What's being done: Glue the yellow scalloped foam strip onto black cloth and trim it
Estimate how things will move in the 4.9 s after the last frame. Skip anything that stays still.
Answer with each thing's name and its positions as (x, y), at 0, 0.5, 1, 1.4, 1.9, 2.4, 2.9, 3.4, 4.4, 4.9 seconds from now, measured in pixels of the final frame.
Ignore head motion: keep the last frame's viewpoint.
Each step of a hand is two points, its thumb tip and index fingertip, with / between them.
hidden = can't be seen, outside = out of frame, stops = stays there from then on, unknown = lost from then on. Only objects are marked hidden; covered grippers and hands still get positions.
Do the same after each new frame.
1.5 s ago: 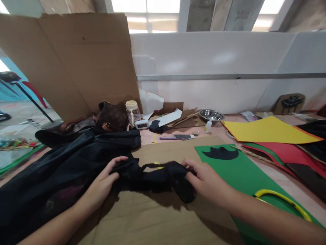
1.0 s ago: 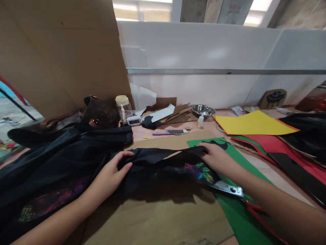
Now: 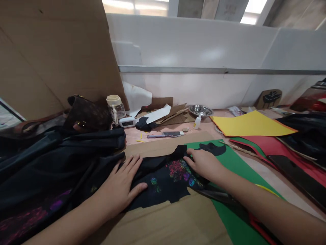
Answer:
black cloth piece with floral print: (155, 178) (157, 177) (154, 175) (157, 166) (155, 166) (148, 184) (148, 171) (148, 169) (148, 185) (149, 184)
left hand: (147, 183)/(143, 160) (142, 183)/(139, 156) (147, 187)/(148, 195) (146, 157)/(142, 165) (141, 166)/(139, 172) (121, 179)/(121, 160) (173, 206)/(176, 174) (176, 211)/(173, 174) (132, 170)/(130, 153) (139, 149)/(137, 149)
right hand: (185, 157)/(187, 157) (192, 163)/(190, 157) (202, 194)/(198, 184) (207, 203)/(206, 198) (178, 173)/(175, 175) (189, 207)/(177, 178) (190, 165)/(189, 157) (183, 171)/(178, 159) (179, 204)/(172, 168) (181, 201)/(173, 167)

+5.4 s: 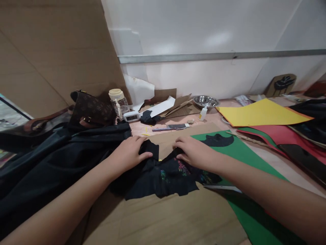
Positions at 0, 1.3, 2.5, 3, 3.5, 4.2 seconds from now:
black cloth piece with floral print: (160, 176) (163, 186) hidden hidden hidden hidden
yellow scalloped foam strip: (160, 160) hidden (166, 162) (163, 178) (170, 183) (170, 183)
left hand: (150, 152)/(148, 142) (165, 159)/(161, 166) (153, 150)/(150, 156) (151, 151)/(148, 154) (160, 150)/(163, 136) unknown
right hand: (178, 155)/(173, 150) (179, 200)/(166, 201) unknown

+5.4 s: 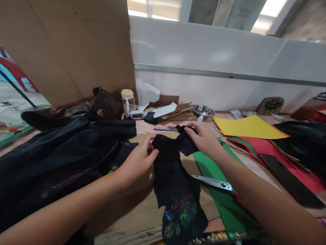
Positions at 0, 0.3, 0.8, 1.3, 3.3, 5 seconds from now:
black cloth piece with floral print: (173, 180) (169, 175) (168, 170) (168, 164) (167, 177) (166, 150)
left hand: (158, 149)/(159, 139) (154, 145)/(154, 134) (153, 141)/(153, 129) (168, 188)/(165, 167) (175, 227)/(186, 230) (155, 173)/(171, 163)
right hand: (184, 128)/(182, 129) (173, 127)/(174, 128) (173, 128)/(174, 125) (160, 147)/(154, 139) (194, 230)/(178, 222) (181, 139)/(168, 135)

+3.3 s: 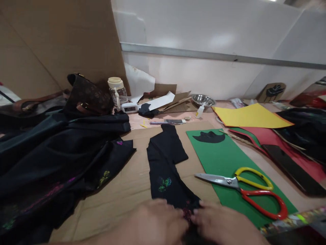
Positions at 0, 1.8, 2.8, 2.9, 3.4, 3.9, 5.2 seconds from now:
black cloth piece with floral print: (167, 178) (165, 150) (170, 174) (167, 175) (160, 166) (159, 159) (157, 160)
left hand: (180, 239)/(192, 239) (153, 182)/(172, 168) (161, 204)/(166, 172) (159, 194)/(160, 160) (160, 189)/(156, 155) (165, 230)/(175, 176) (158, 215)/(177, 180)
right hand: (200, 238)/(183, 232) (182, 135)/(166, 131) (160, 154)/(152, 140) (162, 152)/(155, 137) (194, 231)/(177, 187) (192, 229)/(183, 187) (183, 198)/(171, 193)

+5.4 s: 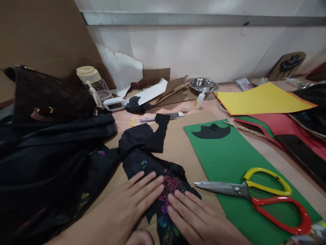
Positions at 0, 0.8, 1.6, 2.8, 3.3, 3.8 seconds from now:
black cloth piece with floral print: (152, 169) (160, 188) (156, 163) (155, 161) (157, 159) (165, 233)
yellow scalloped foam strip: hidden hidden (166, 181) (171, 181) (172, 177) outside
left hand: outside/(167, 190) outside/(178, 212) (168, 184)/(167, 180) (174, 182)/(173, 163) (168, 179)/(171, 167) unknown
right hand: (180, 219)/(168, 210) outside (192, 148)/(170, 158) (178, 164)/(173, 170) (183, 162)/(177, 165) (192, 193)/(171, 159)

